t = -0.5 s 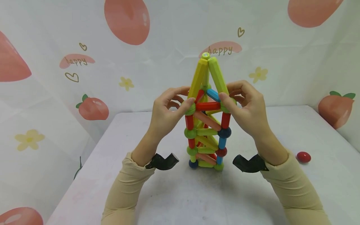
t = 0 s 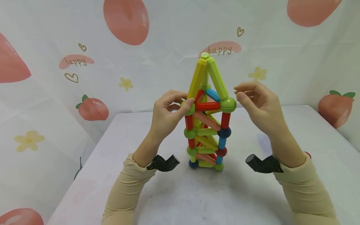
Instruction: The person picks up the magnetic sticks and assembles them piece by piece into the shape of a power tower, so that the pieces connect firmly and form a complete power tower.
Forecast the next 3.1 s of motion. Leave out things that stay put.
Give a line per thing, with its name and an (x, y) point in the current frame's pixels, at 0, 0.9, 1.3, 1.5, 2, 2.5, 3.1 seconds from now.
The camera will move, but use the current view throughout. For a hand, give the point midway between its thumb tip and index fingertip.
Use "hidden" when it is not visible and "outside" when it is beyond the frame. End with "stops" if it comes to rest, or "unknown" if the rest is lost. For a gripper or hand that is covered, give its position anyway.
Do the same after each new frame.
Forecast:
red magnetic ball: (308, 155) (308, 155) (297, 149) (291, 145) (265, 108) (250, 79) (223, 43)
right hand: (235, 93) (294, 146) unknown

